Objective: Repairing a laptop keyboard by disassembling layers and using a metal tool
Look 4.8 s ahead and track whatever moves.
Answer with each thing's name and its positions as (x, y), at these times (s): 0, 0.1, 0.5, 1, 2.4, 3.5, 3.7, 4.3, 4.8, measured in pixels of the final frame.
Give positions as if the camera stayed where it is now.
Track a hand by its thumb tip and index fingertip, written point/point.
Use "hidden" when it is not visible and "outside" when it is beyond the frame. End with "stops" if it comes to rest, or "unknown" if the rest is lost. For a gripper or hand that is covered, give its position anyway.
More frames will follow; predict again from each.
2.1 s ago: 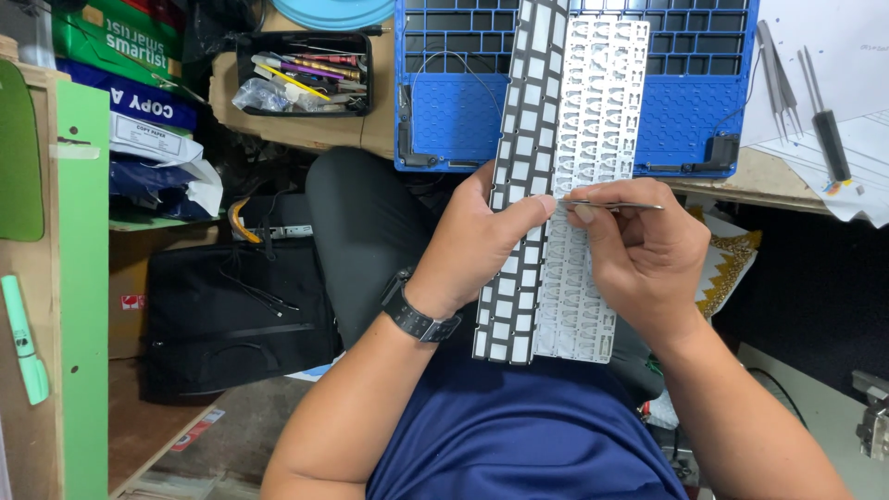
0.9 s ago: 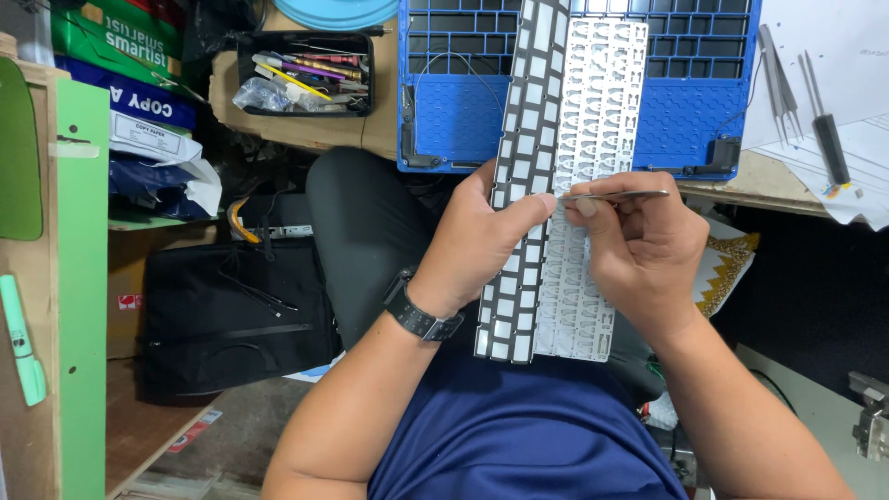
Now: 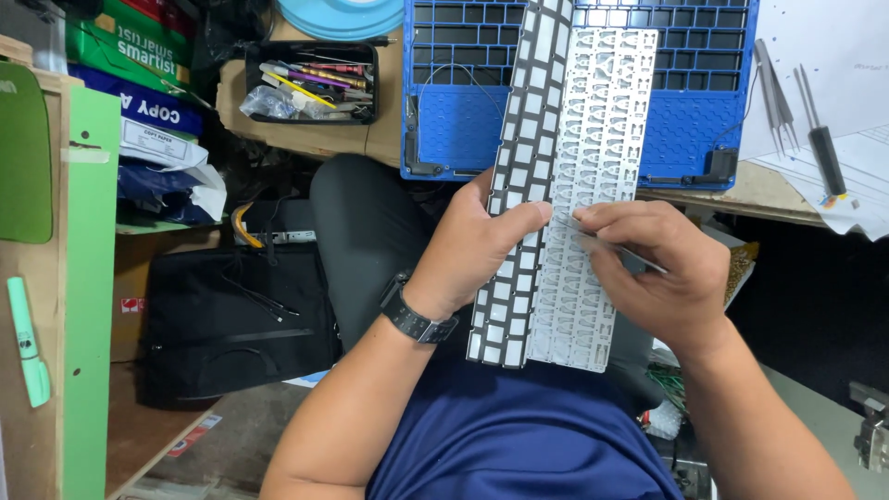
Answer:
laptop keyboard with peeled black-and-white backing sheet: (558, 194) (559, 195) (560, 196) (559, 199) (554, 198) (571, 188) (574, 189) (577, 190) (580, 195)
metal tweezers: (625, 251) (629, 251) (639, 242) (629, 262) (854, 76) stops
metal tweezers: (775, 94) (775, 94) (775, 94) (775, 94) (780, 88) (689, 265) (685, 273) (662, 253) (666, 252)
left hand: (545, 207)/(549, 184) (544, 208)/(548, 185) (545, 208)/(551, 180) (544, 210)/(552, 181) (551, 193)/(535, 165) (562, 201)/(564, 166) (563, 202)/(562, 167) (563, 205)/(565, 171) (567, 212)/(564, 178)
right hand: (586, 241)/(599, 237) (589, 241)/(601, 237) (601, 234)/(606, 230) (599, 232)/(583, 243) (762, 117)/(778, 88) (632, 242)/(633, 247) (625, 244)/(620, 250) (614, 225)/(612, 229) (630, 233)/(618, 226)

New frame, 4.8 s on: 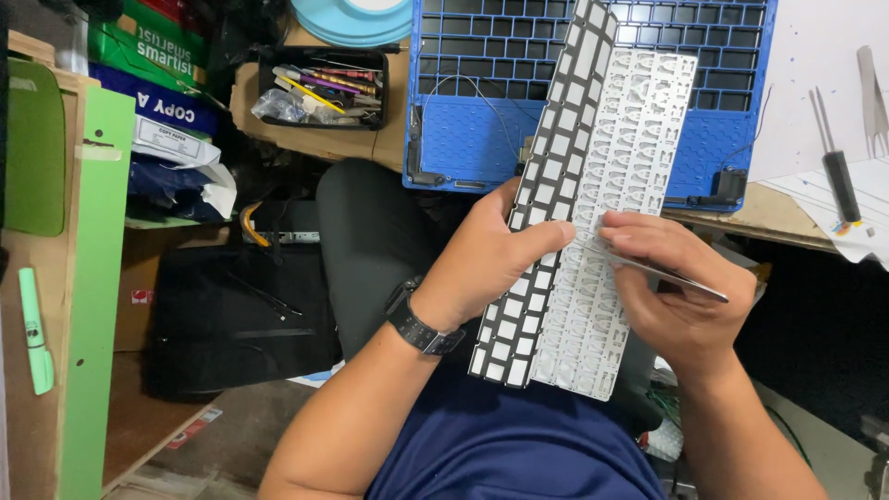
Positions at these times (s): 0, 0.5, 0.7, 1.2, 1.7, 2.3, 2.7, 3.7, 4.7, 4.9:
metal tweezers: (663, 275) (658, 276) (655, 277) (667, 277) (666, 279) (671, 285) (673, 291) (667, 287) (659, 279) (661, 279)
right hand: (630, 252)/(617, 245) (624, 252)/(615, 248) (621, 252)/(611, 248) (628, 253)/(617, 246) (615, 255)/(630, 244) (629, 255)/(627, 259) (632, 256)/(618, 263) (624, 257)/(613, 264) (625, 254)/(608, 256) (625, 251)/(609, 255)

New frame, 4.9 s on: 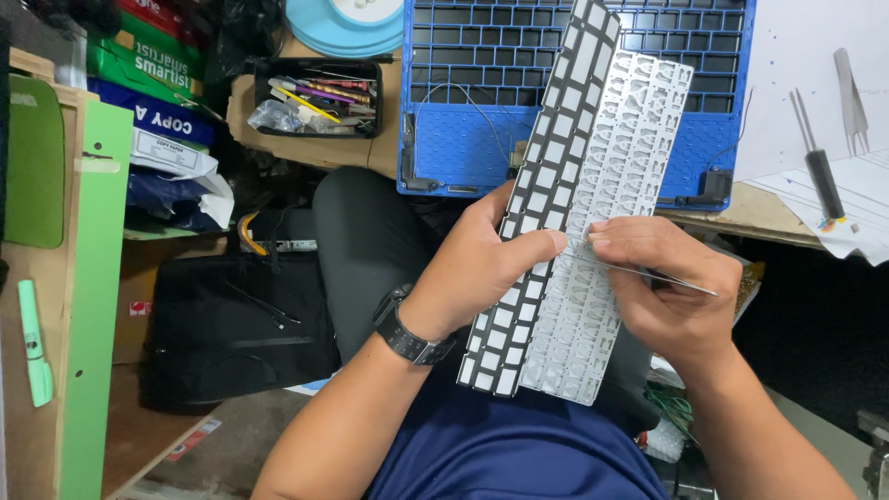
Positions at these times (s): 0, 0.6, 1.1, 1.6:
right hand: (616, 250)/(600, 254) (624, 248)/(601, 250) (634, 245)/(607, 246) (625, 246)/(603, 243)

